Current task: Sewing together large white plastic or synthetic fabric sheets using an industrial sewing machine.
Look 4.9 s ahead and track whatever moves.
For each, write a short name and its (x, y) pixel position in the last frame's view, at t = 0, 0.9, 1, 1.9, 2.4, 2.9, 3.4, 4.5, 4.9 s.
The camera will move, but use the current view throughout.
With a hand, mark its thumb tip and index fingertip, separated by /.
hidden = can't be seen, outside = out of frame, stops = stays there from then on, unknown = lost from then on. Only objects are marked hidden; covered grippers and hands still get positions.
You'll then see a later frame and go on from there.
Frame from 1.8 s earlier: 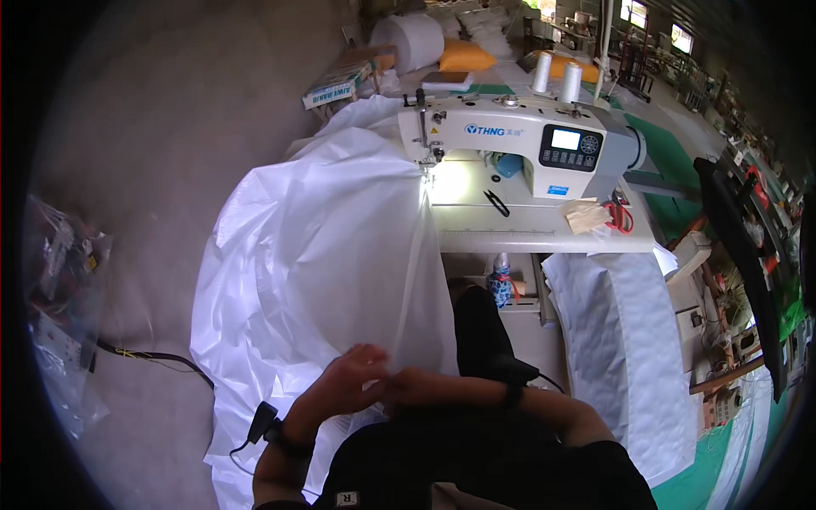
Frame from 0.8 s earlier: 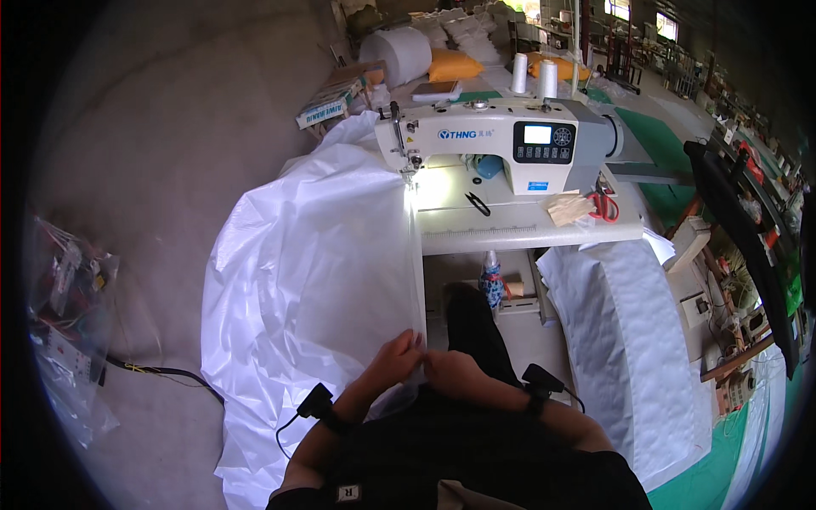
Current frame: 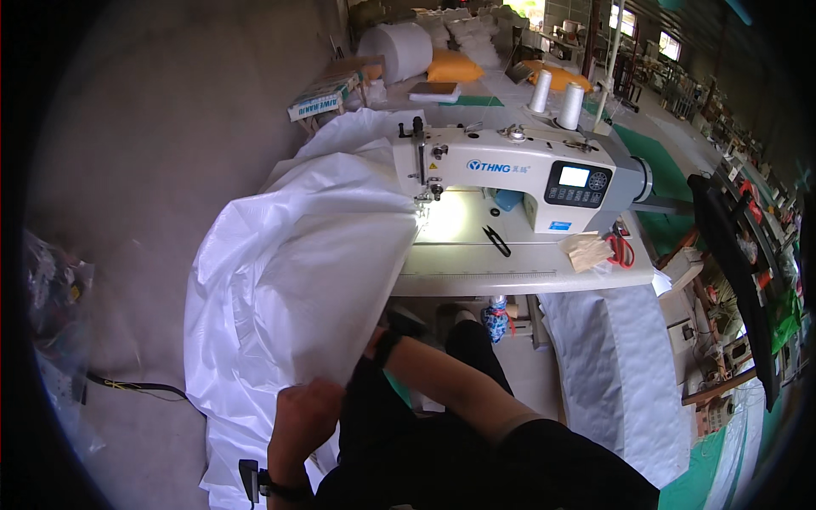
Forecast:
large white plastic fabric sheet: (300, 287) (303, 297) (303, 296) (309, 273) (308, 269) (308, 253) (315, 243) (310, 254) (313, 251)
left hand: (336, 397)/(336, 402) (398, 403)/(388, 406) (400, 398)/(391, 402) (394, 319)/(388, 309) (344, 246)/(339, 233) (351, 218)/(345, 205) (400, 229)/(409, 218) (420, 238)/(421, 230) (416, 239)/(417, 230)
right hand: (326, 334)/(322, 330) (418, 289)/(425, 264) (418, 290)/(426, 264) (417, 294)/(428, 264) (414, 274)/(423, 251) (416, 247)/(421, 234) (398, 309)/(415, 300) (422, 306)/(425, 312) (417, 310)/(418, 317)

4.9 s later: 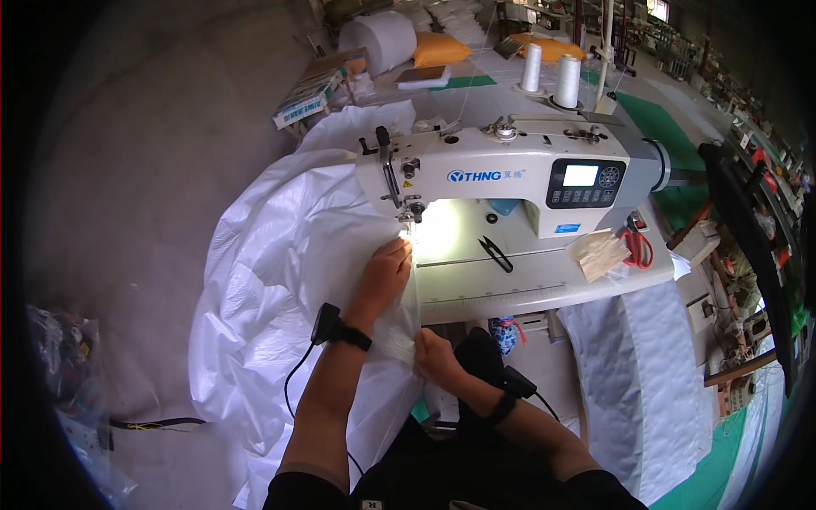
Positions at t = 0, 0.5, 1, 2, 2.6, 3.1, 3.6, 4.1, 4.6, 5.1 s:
large white plastic fabric sheet: (300, 287) (298, 288) (290, 295) (254, 298) (249, 279) (303, 321) (289, 318) (290, 315) (286, 323) (287, 339)
right hand: (418, 337)/(419, 343) (418, 330)/(420, 339) (414, 328)/(416, 337) (335, 380)/(324, 363) (340, 369)/(342, 361) (464, 353)/(468, 346) (389, 408)/(394, 405) (396, 385)/(392, 383) (387, 404)/(383, 400) (402, 397)/(397, 401)

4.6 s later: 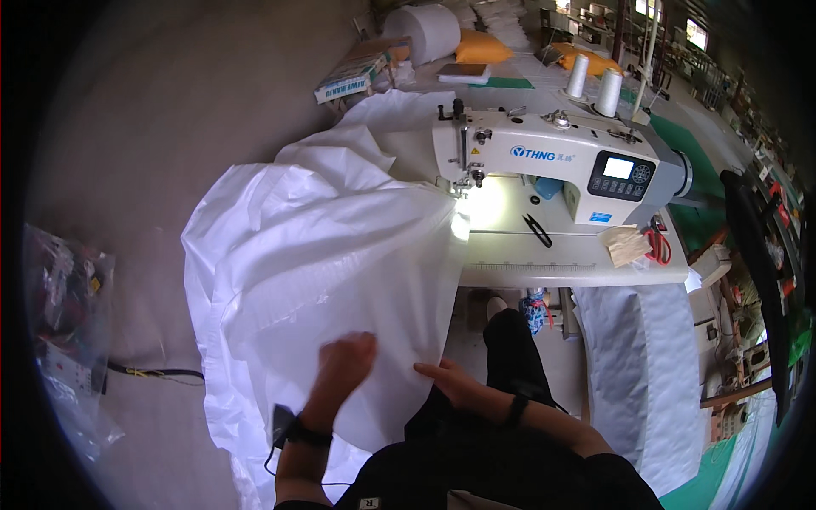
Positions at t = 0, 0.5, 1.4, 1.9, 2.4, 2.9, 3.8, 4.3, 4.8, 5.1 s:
large white plastic fabric sheet: (325, 274) (328, 286) (326, 273) (338, 271) (335, 267) (329, 261) (329, 257) (330, 255) (328, 255) (325, 260)
left hand: (363, 342)/(362, 338) (413, 358)/(416, 353) (346, 288)/(364, 264) (440, 349)/(429, 351) (456, 324)/(443, 322) (436, 211)/(435, 209) (453, 222)/(457, 216) stops
right hand: (416, 364)/(409, 362) (433, 358)/(425, 364) (426, 353)/(417, 356) (428, 360)/(423, 362) (445, 292)/(440, 307) (446, 298)/(446, 311) (465, 209)/(471, 212) (466, 208)/(468, 212) (473, 220)/(473, 217) (468, 216)/(476, 215)

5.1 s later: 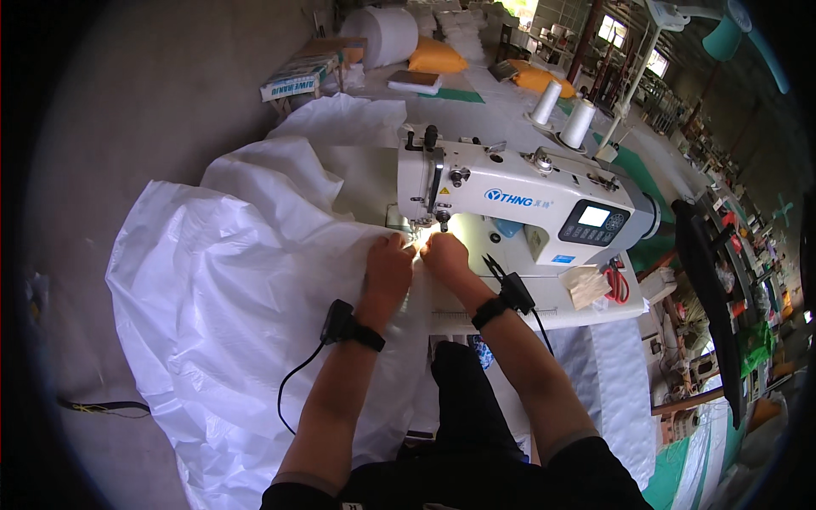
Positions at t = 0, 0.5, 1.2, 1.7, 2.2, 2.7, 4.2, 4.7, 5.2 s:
large white plastic fabric sheet: (265, 293) (264, 294) (271, 291) (270, 290) (271, 299) (270, 300) (277, 293) (265, 310) (260, 344)
left hand: (408, 259)/(412, 252) (408, 255)/(412, 247) (407, 256)/(408, 251) (397, 255)/(403, 243) (402, 258)/(412, 247) (406, 260)/(411, 251) (320, 256)/(311, 238) (338, 346)/(326, 321) (322, 408)/(300, 392)
right hand: (424, 249)/(432, 247) (416, 262)/(418, 258) (411, 255)/(411, 248) (408, 269)/(409, 268) (422, 310)/(430, 296) (418, 268)/(420, 269) (378, 404)/(380, 397) (377, 455)/(376, 448) (380, 414)/(380, 411)

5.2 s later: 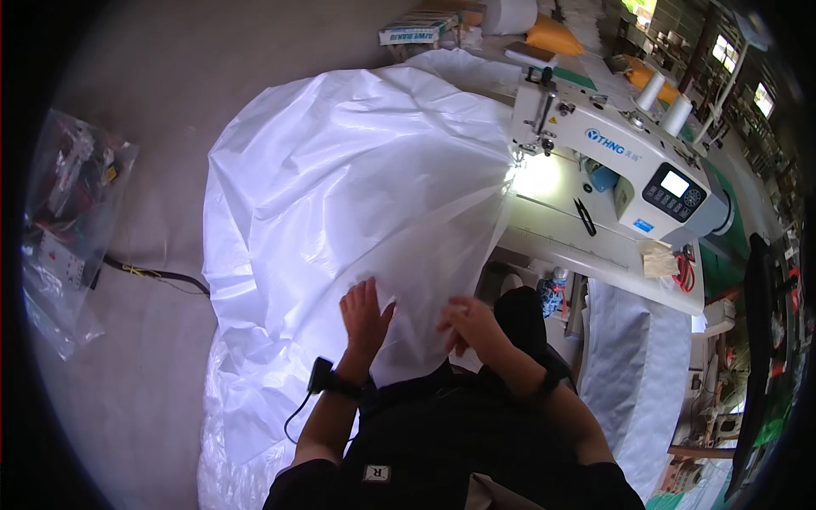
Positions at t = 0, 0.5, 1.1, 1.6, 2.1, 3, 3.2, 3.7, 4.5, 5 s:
large white plastic fabric sheet: (351, 223) (358, 223) (358, 217) (353, 225) (355, 213) (372, 189) (377, 181) (382, 171) (383, 160) (394, 132)
left hand: (385, 304)/(370, 281) (351, 353)/(355, 354) (433, 321)/(427, 317) (426, 327)/(422, 326) (436, 325)/(427, 326) (458, 318)/(451, 320) (468, 295)/(462, 297) (488, 252)/(486, 248) (409, 181)/(400, 163) (437, 141)/(435, 128)
right hand: (443, 313)/(441, 315) (422, 308)/(419, 309) (410, 371)/(409, 363) (423, 350)/(425, 350) (449, 336)/(449, 339) (496, 235)/(510, 215) (495, 241)/(510, 219) (501, 221)/(511, 205) (487, 260)/(487, 259) (467, 284)/(460, 283)

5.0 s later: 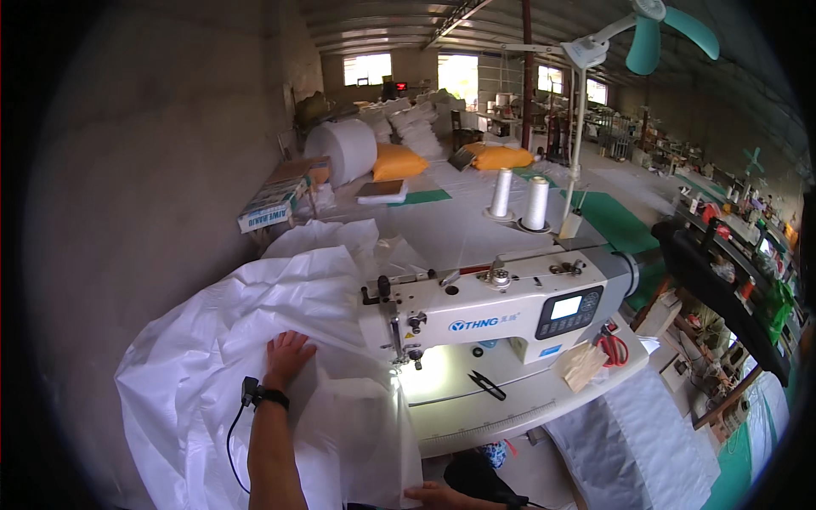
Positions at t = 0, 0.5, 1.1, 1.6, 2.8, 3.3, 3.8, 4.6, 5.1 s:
large white plastic fabric sheet: (268, 370) (282, 421) (289, 467) (280, 462) (282, 443) (271, 445) (264, 439) (270, 419) (270, 405)
left hand: (314, 355)/(306, 341) (368, 494)/(349, 484) outside (421, 489)/(412, 480) (413, 470)/(408, 475) (413, 482)/(404, 488) (415, 479)/(408, 482) (334, 411)/(316, 391) (329, 377)/(312, 359)
right hand: (407, 487)/(400, 487) (429, 480)/(420, 477) outside/(383, 508) (438, 502)/(437, 489) (393, 475)/(385, 470) (416, 438)/(422, 431) (403, 426)/(408, 405) (405, 416)/(406, 395) (394, 389)/(395, 383)

